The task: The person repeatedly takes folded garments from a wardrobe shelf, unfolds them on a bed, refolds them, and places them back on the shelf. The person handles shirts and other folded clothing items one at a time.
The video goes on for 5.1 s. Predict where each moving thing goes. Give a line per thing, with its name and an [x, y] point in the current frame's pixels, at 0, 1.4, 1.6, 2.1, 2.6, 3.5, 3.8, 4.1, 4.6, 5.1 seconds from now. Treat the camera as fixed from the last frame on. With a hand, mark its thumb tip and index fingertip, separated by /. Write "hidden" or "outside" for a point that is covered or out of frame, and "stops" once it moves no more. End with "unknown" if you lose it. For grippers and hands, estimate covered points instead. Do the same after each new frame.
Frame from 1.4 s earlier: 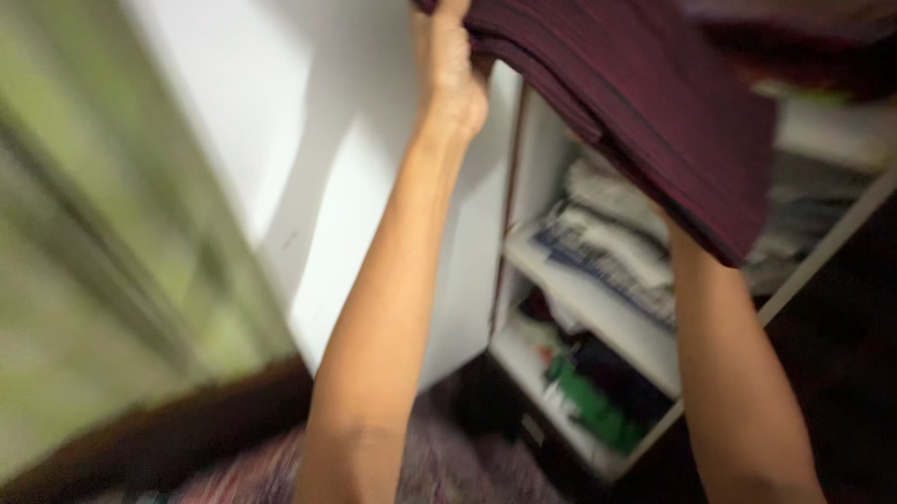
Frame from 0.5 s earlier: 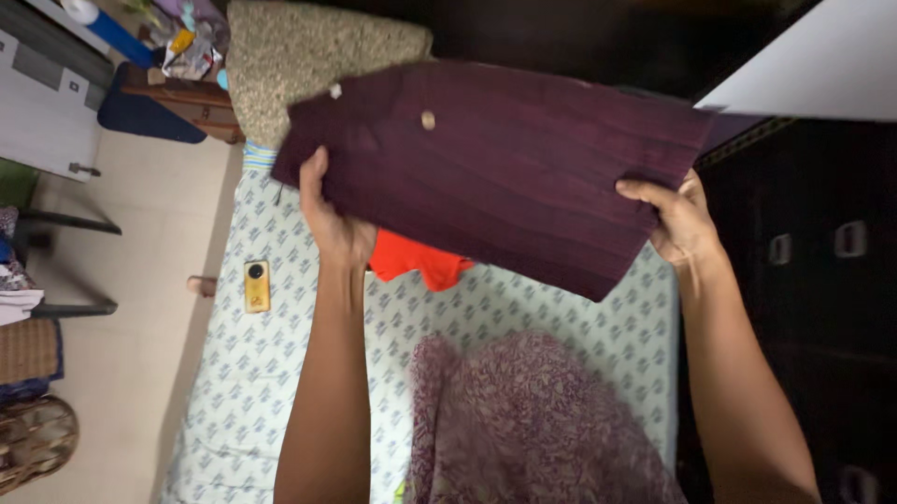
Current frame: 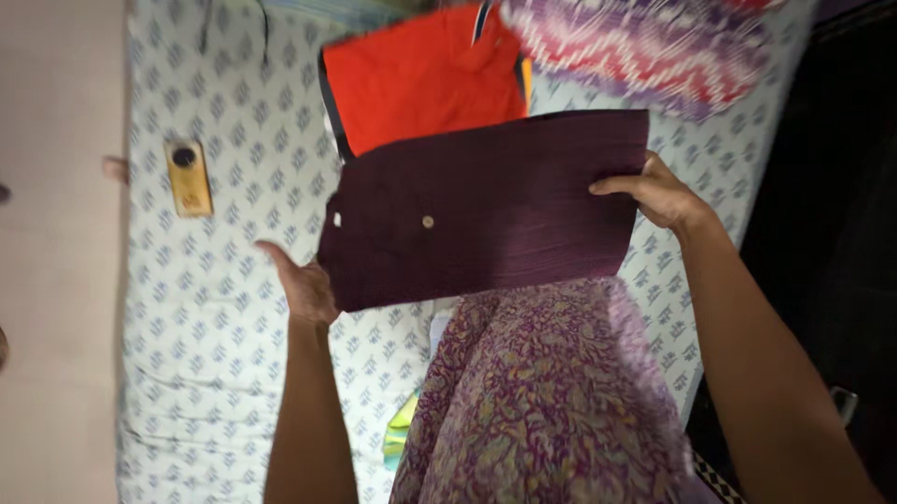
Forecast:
folded maroon shirt: [484, 210] [437, 250] stops
left hand: [273, 246]/[349, 223] [504, 180]/[500, 154] [778, 26]/outside unknown
right hand: [594, 190]/[592, 159] [527, 178]/[532, 144] [813, 3]/outside unknown

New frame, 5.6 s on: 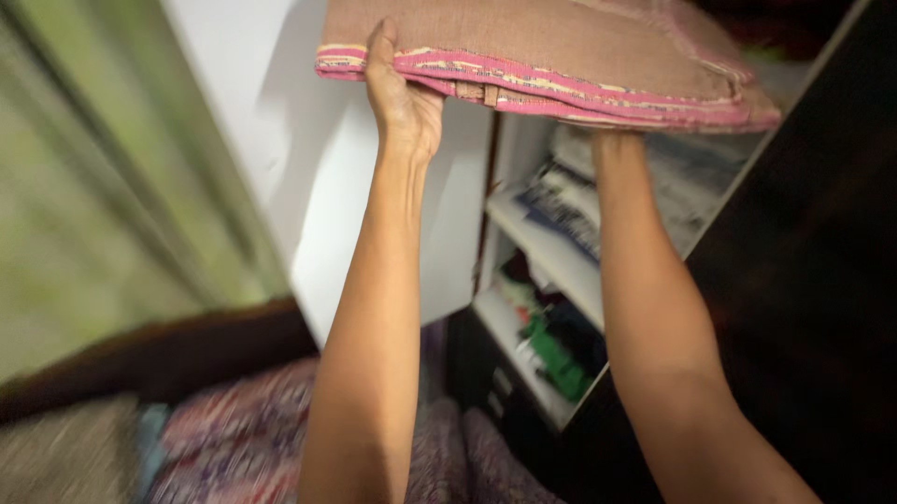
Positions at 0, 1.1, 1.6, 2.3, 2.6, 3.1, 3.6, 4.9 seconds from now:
folded tan kurta with pink trim: [547, 56] outside outside outside outside outside hidden hidden
left hand: [383, 28]/[401, 10] outside outside outside outside [224, 359]/[214, 348] [444, 38]/[445, 10] outside
right hand: [663, 37]/[626, 0] [322, 491]/[290, 496] outside outside outside [256, 339]/[252, 327] [470, 63]/[468, 35] outside

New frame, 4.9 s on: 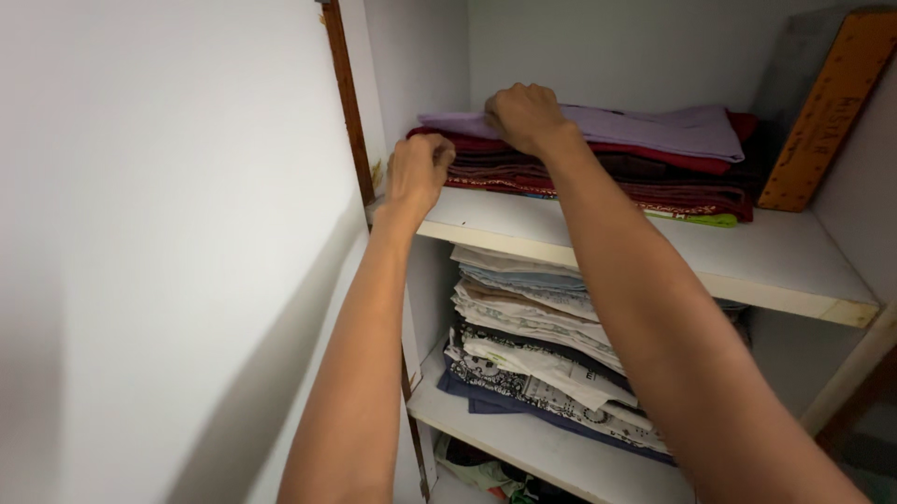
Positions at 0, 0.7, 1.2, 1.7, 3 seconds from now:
folded lavender shirt: [596, 127] [557, 127] [496, 186] outside outside
left hand: [444, 153]/[449, 147] [381, 127]/[451, 133] [358, 204]/[408, 179] outside unknown
right hand: [490, 118]/[496, 115] [474, 91]/[466, 87] [591, 143]/[620, 107] outside outside

